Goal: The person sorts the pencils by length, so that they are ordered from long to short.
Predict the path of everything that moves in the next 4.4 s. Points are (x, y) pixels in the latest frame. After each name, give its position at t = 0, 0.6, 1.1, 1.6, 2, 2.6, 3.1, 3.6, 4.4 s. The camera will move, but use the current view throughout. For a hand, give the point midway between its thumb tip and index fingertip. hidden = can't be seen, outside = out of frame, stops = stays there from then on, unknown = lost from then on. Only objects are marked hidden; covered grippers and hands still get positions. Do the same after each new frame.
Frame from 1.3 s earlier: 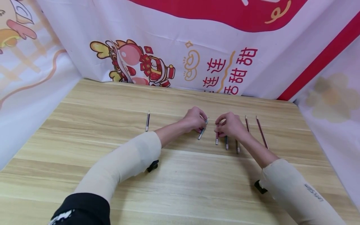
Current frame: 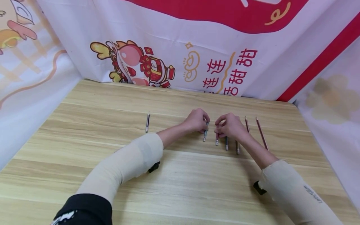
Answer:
left hand: (206, 126) (208, 126) (208, 126) (204, 126) (197, 124) (180, 116) (168, 113) (155, 110) (149, 116)
right hand: (212, 128) (212, 128) (212, 128) (212, 124) (208, 122) (203, 125) (201, 128) stops

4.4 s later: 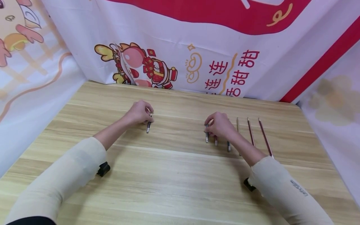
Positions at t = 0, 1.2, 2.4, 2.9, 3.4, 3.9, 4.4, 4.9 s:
short black pencil: (150, 123) (153, 123) (167, 124) (173, 126) (179, 127) (185, 129) (190, 130) (192, 130)
left hand: (151, 117) (154, 116) (168, 118) (174, 119) (180, 121) (185, 123) (191, 123) (193, 124)

